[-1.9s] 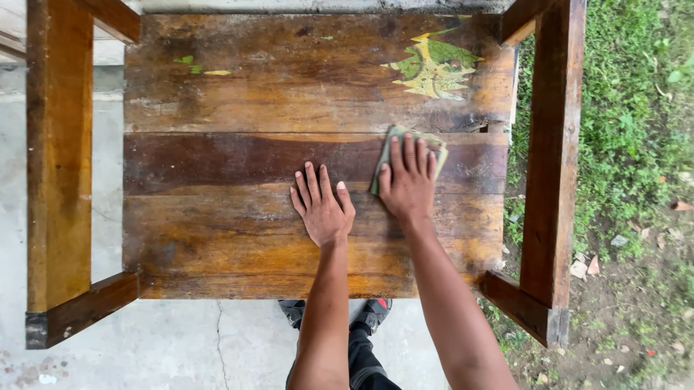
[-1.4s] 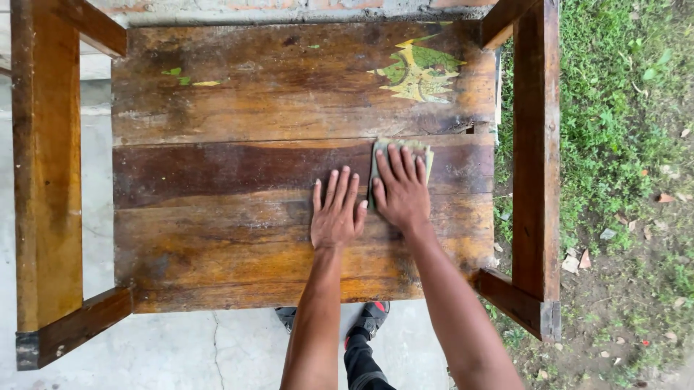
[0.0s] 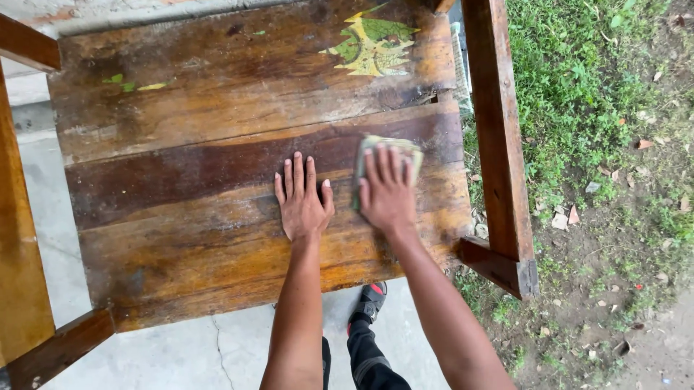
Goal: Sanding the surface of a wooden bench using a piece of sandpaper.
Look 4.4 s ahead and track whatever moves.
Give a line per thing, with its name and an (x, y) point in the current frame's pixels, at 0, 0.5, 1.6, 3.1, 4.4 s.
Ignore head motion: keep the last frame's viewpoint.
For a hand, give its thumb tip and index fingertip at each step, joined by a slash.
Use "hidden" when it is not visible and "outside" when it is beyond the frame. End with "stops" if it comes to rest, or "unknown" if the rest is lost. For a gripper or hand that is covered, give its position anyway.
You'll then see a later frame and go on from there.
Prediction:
folded green patterned cloth: (388, 168) (415, 158) (437, 128) (334, 136) (413, 115)
left hand: (323, 183)/(307, 158) (322, 183)/(307, 158) (321, 183)/(307, 158) (316, 140)/(295, 118) (320, 142)/(310, 126)
right hand: (361, 179)/(370, 149) (392, 159)/(406, 133) (425, 123)/(450, 105) (325, 165)/(315, 135) (392, 113)/(406, 88)

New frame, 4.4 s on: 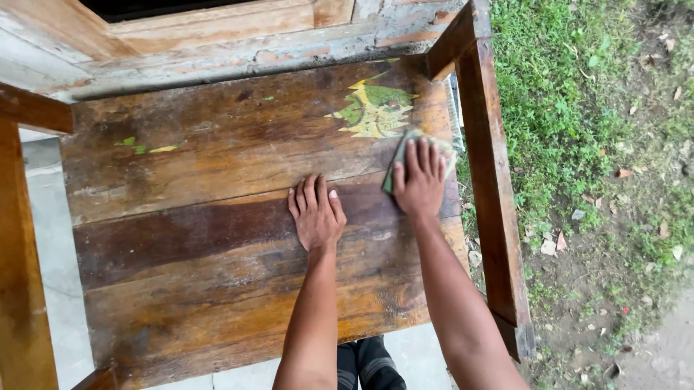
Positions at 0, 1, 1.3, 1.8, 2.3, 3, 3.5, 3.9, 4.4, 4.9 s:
folded green patterned cloth: (420, 165) (394, 158) (359, 164) (393, 155) (343, 149) (387, 142) (419, 136) (339, 133) (370, 128) (341, 128)
left hand: (332, 193)/(321, 177) (333, 194)/(322, 177) (331, 193)/(321, 176) (332, 191)/(321, 174) (331, 190)/(318, 169) (318, 169)/(314, 166) (317, 162)/(302, 142) stops
right hand: (400, 163)/(413, 138) (372, 159)/(383, 134) (338, 173)/(338, 145) (372, 162)/(382, 136) (324, 162)/(322, 133) (368, 149)/(374, 121) (398, 136)/(415, 113) (318, 149)/(316, 120) (351, 134)/(360, 107) (322, 146)/(322, 116)

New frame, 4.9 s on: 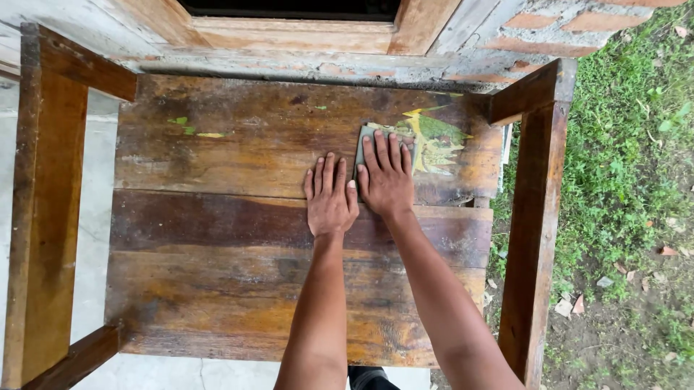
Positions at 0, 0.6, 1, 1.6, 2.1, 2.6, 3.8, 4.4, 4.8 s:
folded green patterned cloth: (385, 155) (383, 143) (381, 131) (384, 127) (379, 123) (452, 121) (471, 154) (424, 163) (428, 172)
left hand: (351, 184)/(342, 161) (350, 184)/(341, 158) (350, 182)/(339, 158) (344, 173)/(337, 159) (343, 171)/(336, 157) stops
right hand: (361, 168)/(368, 139) (359, 151)/(366, 120) (356, 142)/(366, 111) (358, 131)/(369, 102) (354, 130)/(358, 101) (432, 121)/(450, 96) (460, 157)/(480, 132) (394, 173)/(401, 143) (402, 178)/(410, 150)

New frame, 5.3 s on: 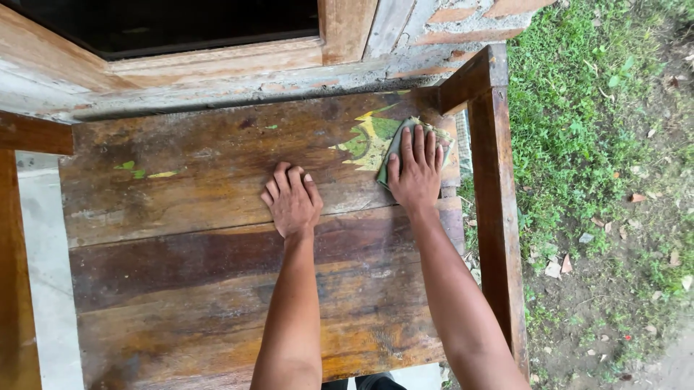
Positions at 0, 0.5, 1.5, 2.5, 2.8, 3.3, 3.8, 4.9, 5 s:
folded green patterned cloth: (416, 154) (409, 148) (406, 193) (352, 159) (352, 158) (348, 154) (348, 152) (349, 158) (361, 158)
left hand: (307, 176)/(300, 172) (308, 177)/(300, 171) (308, 179)/(300, 172) (310, 178)/(301, 171) (309, 178)/(301, 172) (317, 179)/(301, 172) (321, 180)/(299, 172) stops
right hand: (395, 155)/(409, 128) (387, 140)/(407, 111) (367, 196)/(393, 166) (341, 205)/(336, 172) (375, 173)/(374, 152) (333, 198)/(334, 169) (346, 183)/(342, 170) (378, 172)/(369, 159) (397, 176)/(389, 158)

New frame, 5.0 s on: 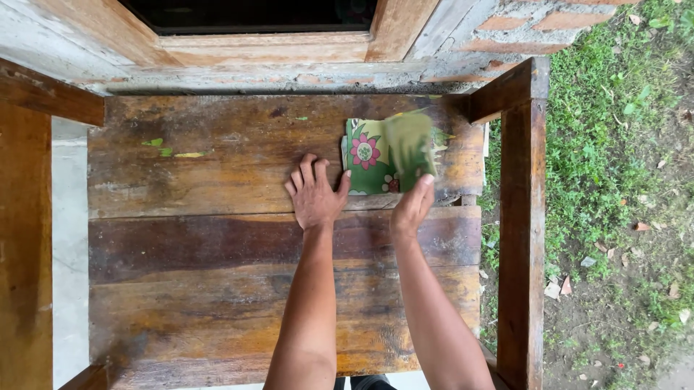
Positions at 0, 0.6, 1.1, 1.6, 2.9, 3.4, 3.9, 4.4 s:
folded green patterned cloth: (387, 155) (373, 150) (353, 151) (366, 119) (469, 147) (365, 167) (469, 162) (364, 171)
left hand: (346, 174)/(324, 164) (333, 166)/(326, 161) (330, 166)/(321, 148) stops
right hand: (424, 176)/(414, 158) (346, 186)/(356, 148) (334, 179)/(338, 147) (346, 136)/(350, 107) (441, 155)/(468, 133) (353, 188)/(359, 154) (443, 171)/(464, 148) (351, 199)/(351, 167)

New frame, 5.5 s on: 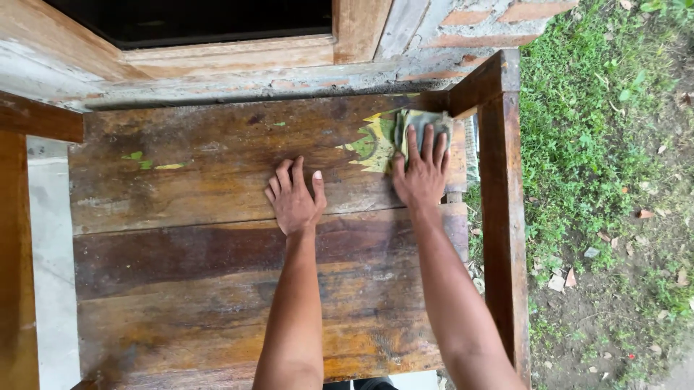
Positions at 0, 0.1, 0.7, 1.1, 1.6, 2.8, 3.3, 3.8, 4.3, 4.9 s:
folded green patterned cloth: (424, 141) (424, 129) (333, 118) (325, 151) (404, 173) (315, 180) (268, 187) (262, 186) (255, 204) (302, 198)
left hand: (315, 172)/(299, 158) (316, 172)/(299, 158) (310, 175)/(300, 156) (309, 177)/(300, 157) (309, 184)/(300, 164) (331, 188)/(328, 163) (294, 193)/(287, 163) (292, 193)/(283, 165) (283, 209)/(274, 180) (325, 212)/(327, 187)
right hand: (399, 152)/(412, 123) (402, 142)/(415, 111) (315, 131)/(319, 104) (309, 174)/(307, 143) (382, 181)/(393, 155) (346, 198)/(360, 173) (326, 192)/(344, 170) (329, 190)/(344, 169) (323, 194)/(342, 174) (332, 194)/(342, 174)

